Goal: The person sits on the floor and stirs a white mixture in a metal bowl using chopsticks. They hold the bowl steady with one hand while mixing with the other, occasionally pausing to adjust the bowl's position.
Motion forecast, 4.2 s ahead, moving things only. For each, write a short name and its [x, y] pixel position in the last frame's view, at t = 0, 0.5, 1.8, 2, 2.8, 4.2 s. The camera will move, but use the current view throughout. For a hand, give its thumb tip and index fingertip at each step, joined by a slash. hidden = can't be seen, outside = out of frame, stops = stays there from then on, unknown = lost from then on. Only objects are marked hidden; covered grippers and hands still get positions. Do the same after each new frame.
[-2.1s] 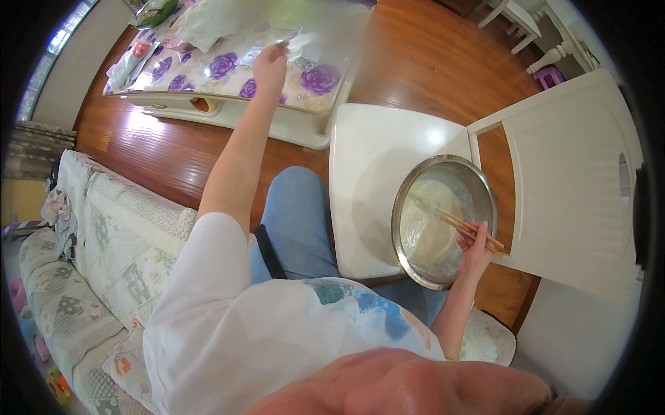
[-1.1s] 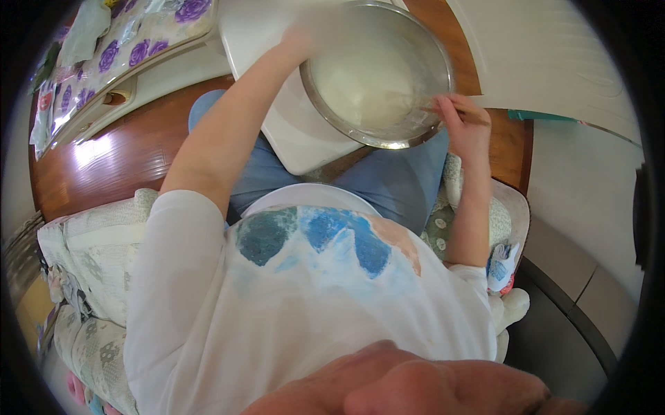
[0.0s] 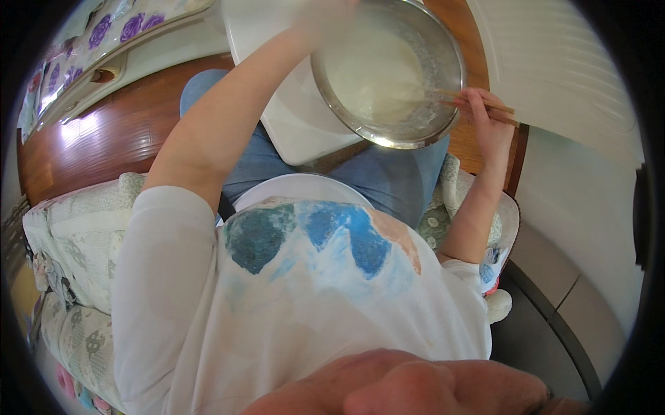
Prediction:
pair of wooden chopsticks: [468, 104] [433, 108] [462, 115] [429, 75] [418, 75] [423, 109]
left hand: outside/[339, 7] outside/[337, 7] outside/[331, 6] outside/[333, 5] [339, 10]/[320, 16] [344, 11]/[324, 15]
right hand: [464, 87]/[459, 87] [431, 96]/[422, 98] [454, 99]/[446, 98] [419, 63]/[417, 62] [409, 62]/[401, 60] [422, 94]/[413, 95]

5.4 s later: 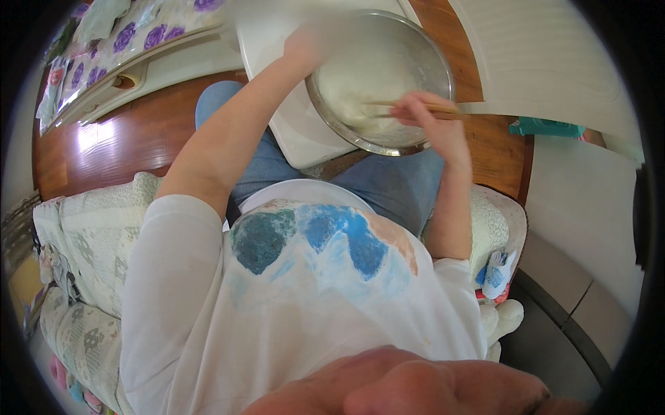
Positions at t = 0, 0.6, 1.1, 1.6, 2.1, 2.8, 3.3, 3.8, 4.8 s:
pair of wooden chopsticks: [414, 110] [416, 111] [395, 97] [409, 77] [437, 86] [411, 82] [438, 92] [443, 111] [404, 110]
right hand: [412, 96]/[404, 96] [411, 100]/[405, 102] [387, 87]/[382, 85] [395, 67]/[390, 67] [428, 70]/[423, 70] [398, 70]/[393, 69] [442, 80]/[435, 81] [445, 97]/[438, 97] [405, 99]/[397, 102]

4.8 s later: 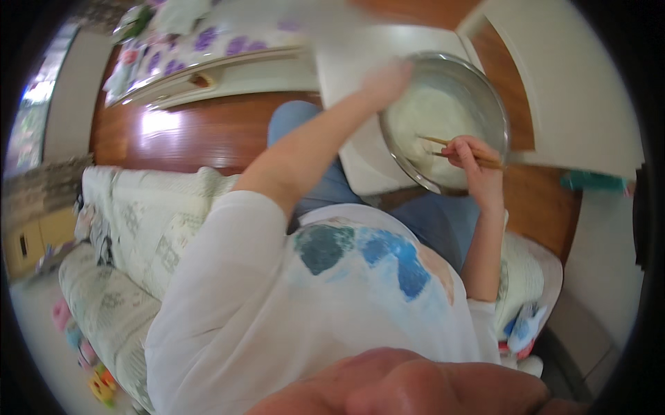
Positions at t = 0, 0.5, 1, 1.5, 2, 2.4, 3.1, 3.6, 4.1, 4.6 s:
pair of wooden chopsticks: [460, 153] [453, 137] [475, 126] [491, 142] [491, 158] [477, 134] [496, 143] [487, 126] [488, 131] [496, 154]
right hand: [462, 142]/[455, 144] [447, 126]/[441, 127] [463, 113]/[458, 112] [485, 127]/[481, 125] [487, 142]/[482, 140] [466, 120]/[462, 120] [491, 131]/[487, 129] [481, 112]/[478, 113] [481, 119]/[475, 119] [493, 137]/[487, 141]

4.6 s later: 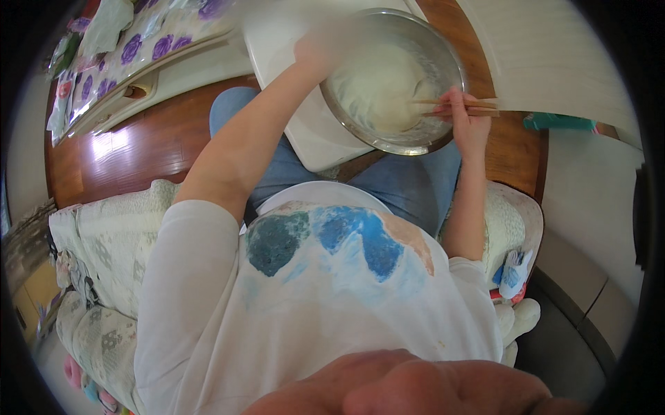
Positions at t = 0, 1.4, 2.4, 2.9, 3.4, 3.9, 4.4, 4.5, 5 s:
pair of wooden chopsticks: [455, 107] [468, 105] [399, 83] [425, 111] [461, 100] [410, 91] [428, 77] [414, 91] [436, 76]
right hand: [450, 90]/[442, 95] [460, 87]/[453, 92] [385, 71]/[385, 72] [418, 96]/[411, 99] [456, 84]/[451, 84] [405, 77]/[399, 82] [413, 65]/[409, 66] [400, 79]/[395, 80] [422, 64]/[416, 64]

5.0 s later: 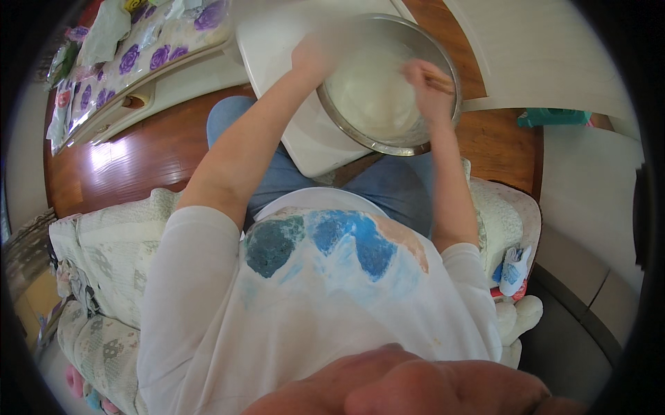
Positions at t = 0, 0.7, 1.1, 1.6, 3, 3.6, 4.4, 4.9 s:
pair of wooden chopsticks: [426, 78] [410, 84] [455, 99] [457, 108] [457, 97] [457, 104] [438, 82] [463, 104]
right hand: [412, 67]/[407, 67] [392, 77]/[387, 78] [444, 84]/[437, 85] [447, 94]/[440, 96] [445, 80]/[440, 82] [448, 88]/[442, 90] [424, 69]/[420, 69] [448, 88]/[443, 89]

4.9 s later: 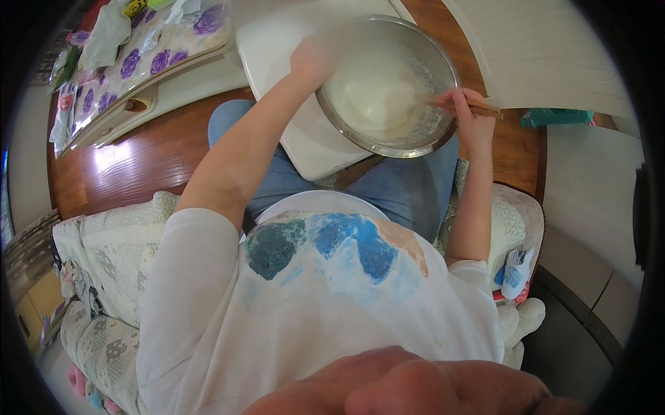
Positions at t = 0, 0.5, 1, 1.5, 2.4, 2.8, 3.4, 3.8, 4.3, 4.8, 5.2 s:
pair of wooden chopsticks: [463, 105] [418, 111] [401, 86] [439, 84] [404, 103] [438, 85] [451, 94] [413, 107] [443, 95] [457, 99] [397, 103]
right hand: [448, 89]/[443, 90] [414, 99]/[407, 102] [389, 77]/[386, 81] [425, 71]/[421, 71] [394, 98]/[390, 95] [426, 72]/[420, 75] [441, 79]/[434, 81] [400, 101]/[396, 98] [434, 82]/[434, 82] [444, 84]/[439, 83] [382, 98]/[378, 97]

